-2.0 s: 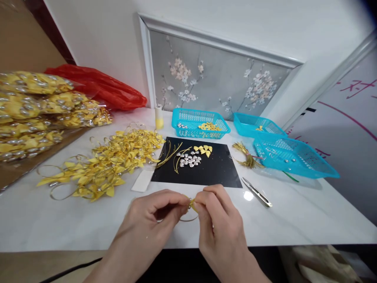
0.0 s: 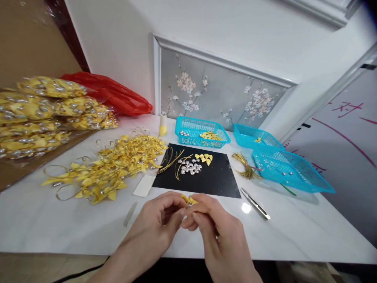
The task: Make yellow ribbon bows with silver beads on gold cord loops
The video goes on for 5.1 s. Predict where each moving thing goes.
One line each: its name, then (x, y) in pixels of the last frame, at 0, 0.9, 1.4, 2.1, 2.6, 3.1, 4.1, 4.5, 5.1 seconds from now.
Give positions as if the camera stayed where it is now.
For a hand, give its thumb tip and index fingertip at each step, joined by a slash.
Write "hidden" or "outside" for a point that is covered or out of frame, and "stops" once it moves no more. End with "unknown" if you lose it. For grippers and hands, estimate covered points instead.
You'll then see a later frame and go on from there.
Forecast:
yellow bow with silver bead and gold loop: (189, 202) (185, 210) (186, 211) (187, 209) (189, 212) (191, 211) (191, 205) (188, 207) (189, 208)
left hand: (192, 208)/(193, 216) (183, 211)/(184, 219) (184, 211)/(187, 219) (187, 211)/(185, 222) (189, 208)/(187, 223) (191, 209)/(188, 223) (190, 207)/(187, 218) (190, 205)/(185, 216) (188, 203)/(179, 222)
right hand: (203, 213)/(188, 206) (200, 210)/(186, 212) (199, 212)/(184, 215) (202, 214)/(188, 213) (205, 213)/(191, 216) (202, 215)/(191, 220) (200, 224)/(181, 223) (195, 211)/(185, 222) (213, 189)/(214, 202)

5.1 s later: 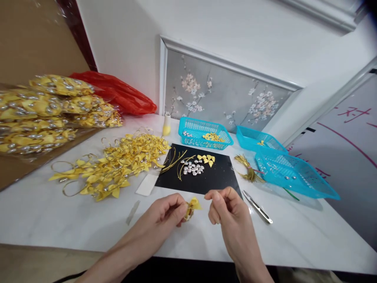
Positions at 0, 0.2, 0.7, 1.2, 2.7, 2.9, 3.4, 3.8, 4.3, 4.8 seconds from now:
yellow bow with silver bead and gold loop: (191, 208) (190, 208) (190, 205) (189, 205) (189, 213) (196, 209) (215, 198) (217, 200) (216, 198) (214, 199)
metal thread snips: (258, 208) (258, 208) (258, 208) (258, 208) (258, 208) (258, 208) (260, 200) (261, 198) (229, 221) (223, 216)
sewing needle with yellow thread: (204, 197) (212, 197) (232, 196) (237, 200) (293, 239) hidden hidden hidden hidden hidden
left hand: (191, 203)/(182, 221) (189, 200)/(180, 218) (187, 199)/(178, 214) (195, 202)/(175, 213) (193, 214)/(196, 208) (198, 210)/(198, 206) (218, 201)/(216, 198) (219, 205)/(217, 200) (215, 203)/(216, 197) (212, 206)/(213, 200)
right hand: (216, 190)/(216, 203) (221, 190)/(218, 200) (236, 191)/(237, 198) (244, 197)/(243, 204) (300, 217)/(301, 212) (260, 207)/(262, 208) (259, 201)/(252, 199) (268, 202)/(264, 202) (236, 223)/(221, 224) (225, 221)/(214, 219)

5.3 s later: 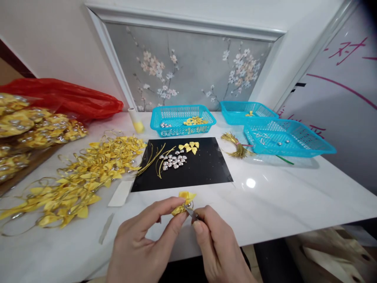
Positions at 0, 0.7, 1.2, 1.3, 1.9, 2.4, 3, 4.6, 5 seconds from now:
yellow bow with silver bead and gold loop: (184, 203) (177, 204) (183, 206) (183, 205) (171, 209) (172, 214) (169, 215) outside outside
metal thread snips: (196, 218) (249, 182) (256, 191) stops
left hand: (182, 211)/(184, 204) (179, 206)/(180, 202) (172, 200)/(183, 198) (164, 198)/(177, 194) (180, 207)/(180, 211) (184, 211)/(179, 221) (184, 217)/(180, 222) outside unknown
right hand: (198, 221)/(187, 226) (252, 184)/(249, 179) (193, 198)/(192, 211) (194, 196)/(193, 211) (193, 213)/(185, 211) (192, 209)/(182, 218) (188, 213)/(178, 222) (219, 212)/(217, 206) (219, 210)/(214, 214)

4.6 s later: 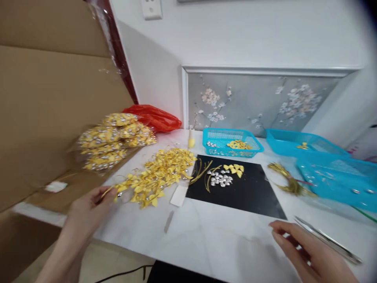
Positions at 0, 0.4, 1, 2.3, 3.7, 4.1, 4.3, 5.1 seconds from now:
sewing needle with yellow thread: hidden hidden hidden (247, 232) (235, 247) (233, 245) (234, 247) (257, 257)
right hand: (279, 235)/(273, 229) (282, 232)/(274, 235) (237, 224)/(232, 233) (249, 229)/(252, 244) (245, 246)/(237, 262) (244, 246)/(235, 259) (244, 248)/(235, 262) (268, 257)/(255, 268)

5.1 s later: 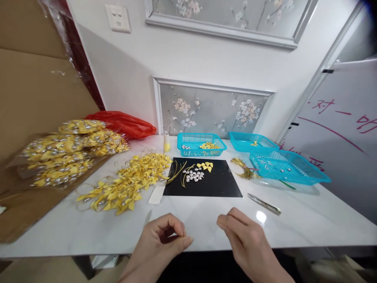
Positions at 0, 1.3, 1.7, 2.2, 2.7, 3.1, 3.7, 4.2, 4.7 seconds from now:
plain yellow ribbon bow: (207, 167) (207, 167) (207, 167) (212, 162) (227, 180) (217, 201) (212, 209) (212, 214) (200, 204)
sewing needle with yellow thread: (217, 224) (257, 197) (242, 205) (244, 204) (246, 200) (235, 204) hidden hidden (212, 206)
left hand: (194, 236)/(183, 238) (202, 211)/(195, 216) (208, 174)/(208, 176) (218, 165)/(216, 160) (234, 178)/(229, 170) (223, 197)/(219, 191) (202, 209)/(214, 200) (212, 207)/(211, 207) (201, 212)/(201, 202)
right hand: (224, 223)/(217, 234) (269, 183)/(273, 190) (245, 195)/(244, 207) (248, 198)/(246, 210) (250, 198)/(245, 203) (239, 200)/(234, 197) (222, 202)/(217, 215) (217, 204)/(219, 220) (220, 206)/(211, 210)

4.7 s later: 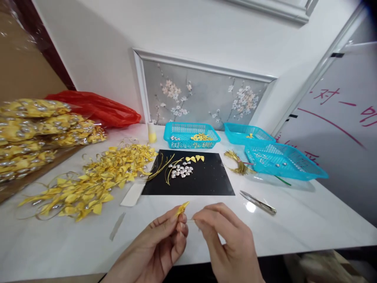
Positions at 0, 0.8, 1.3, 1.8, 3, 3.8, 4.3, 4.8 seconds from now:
plain yellow ribbon bow: (181, 210) (188, 220) (191, 229) (194, 232) (191, 235) (187, 226) (184, 218) (186, 216)
sewing needle with yellow thread: (192, 219) (193, 225) hidden hidden hidden hidden (212, 252) (242, 235)
left hand: (180, 223)/(181, 211) (183, 219)/(182, 214) (184, 228)/(189, 234) (186, 230)/(192, 235) (184, 234)/(191, 242) (177, 231)/(193, 225) (175, 216)/(185, 215) (178, 215)/(187, 215)
right hand: (203, 219)/(190, 226) (200, 228)/(185, 239) (194, 228)/(182, 238) (196, 230)/(185, 237) (195, 234)/(185, 239) (197, 231)/(182, 234) (217, 239)/(213, 256) (246, 224)/(239, 225)

